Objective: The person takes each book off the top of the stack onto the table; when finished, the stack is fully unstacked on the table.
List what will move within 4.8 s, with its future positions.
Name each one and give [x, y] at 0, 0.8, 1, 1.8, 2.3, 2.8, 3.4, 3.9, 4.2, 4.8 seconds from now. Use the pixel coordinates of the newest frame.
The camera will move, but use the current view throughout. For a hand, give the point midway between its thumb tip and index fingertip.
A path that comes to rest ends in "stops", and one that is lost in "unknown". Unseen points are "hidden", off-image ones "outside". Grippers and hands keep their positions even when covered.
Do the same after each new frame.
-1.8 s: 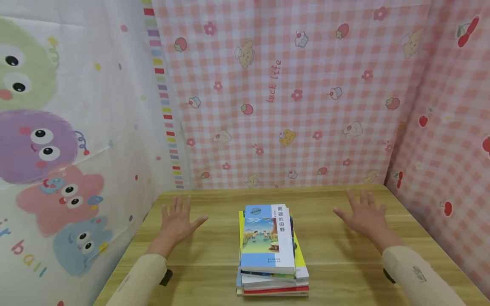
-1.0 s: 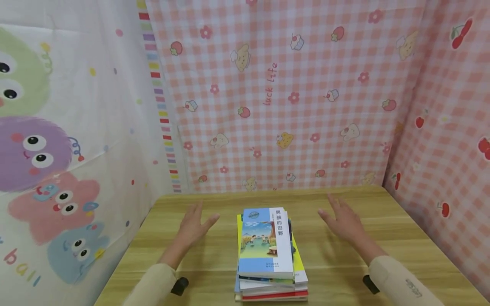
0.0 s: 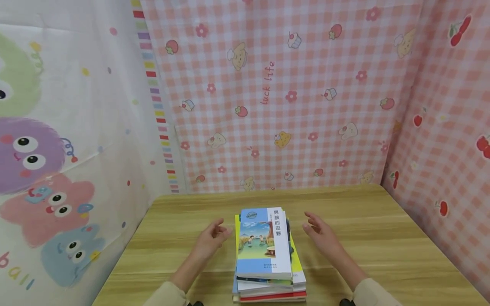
light blue paperback book: [263, 241] [263, 241] [264, 241] [263, 241] [257, 242] [234, 233] [199, 214] [183, 212] [182, 215] [178, 219]
left hand: [228, 220] [239, 237] [241, 240] [244, 244] [236, 242] [216, 234] [185, 218] [170, 215] [170, 216] [168, 211]
right hand: [300, 214] [286, 232] [284, 234] stops

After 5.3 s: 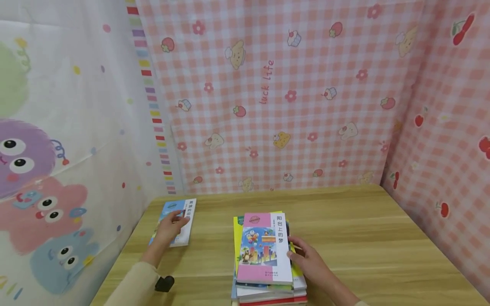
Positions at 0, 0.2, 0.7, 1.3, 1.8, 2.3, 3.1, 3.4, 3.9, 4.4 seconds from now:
pink paperback book: [265, 247] [265, 247] [265, 247] [265, 247] [262, 248] [255, 251] [235, 249] [226, 238] [210, 220] [202, 207]
left hand: [187, 212] [197, 213] [225, 233] [240, 249] [241, 251] [234, 254] [215, 249] [207, 240] [193, 225] [187, 213]

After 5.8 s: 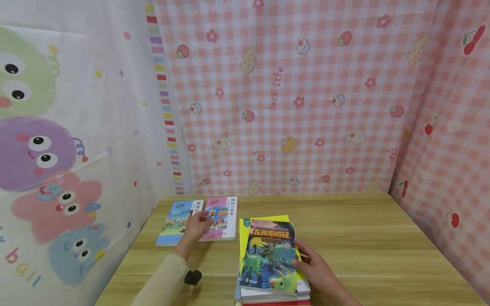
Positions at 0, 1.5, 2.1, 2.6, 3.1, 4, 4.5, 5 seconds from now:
dark dinosaur cartoon book: [269, 255] [271, 259] [267, 258] [258, 261] [247, 264] [202, 258] [169, 274] [155, 277]
left hand: [211, 214] [245, 249] [244, 251] [236, 254] [226, 254] [183, 254] [151, 272] [138, 278]

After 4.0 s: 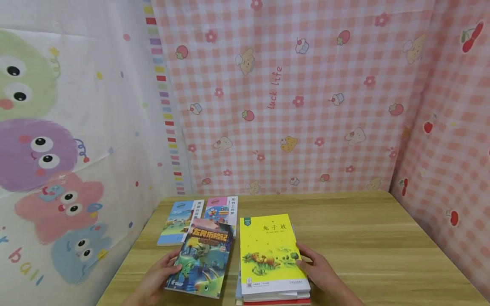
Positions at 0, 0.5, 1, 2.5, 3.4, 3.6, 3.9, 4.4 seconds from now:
dark dinosaur cartoon book: [202, 257] [170, 273] [156, 276] stops
yellow paperback book: [272, 252] [272, 252] [272, 252] [272, 252] [272, 252] [272, 251] [268, 253] [257, 251]
left hand: [184, 253] [153, 271] [140, 277] [216, 239] [244, 250] [244, 251] [242, 248] [233, 243]

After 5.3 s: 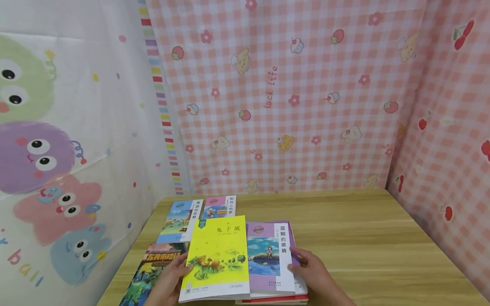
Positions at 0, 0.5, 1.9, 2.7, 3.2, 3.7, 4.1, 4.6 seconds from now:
yellow paperback book: [217, 257] hidden [206, 275] stops

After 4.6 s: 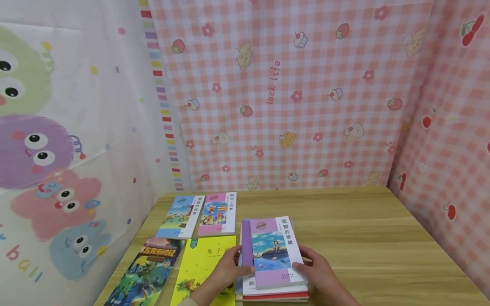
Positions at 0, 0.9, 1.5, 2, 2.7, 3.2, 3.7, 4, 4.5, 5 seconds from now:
lilac book with whale cover: [276, 251] [286, 252] [315, 213] [317, 212] [310, 208] stops
purple book with cartoon children: [248, 250] [248, 250] [248, 250] [248, 250] [248, 250] [248, 250] [248, 250] [272, 255] [273, 256] [280, 254]
left hand: [248, 252] [245, 261] stops
right hand: [292, 250] [306, 251] [330, 219] [329, 215] [321, 207] [301, 225] [299, 249] [297, 257] [298, 260] [302, 253]

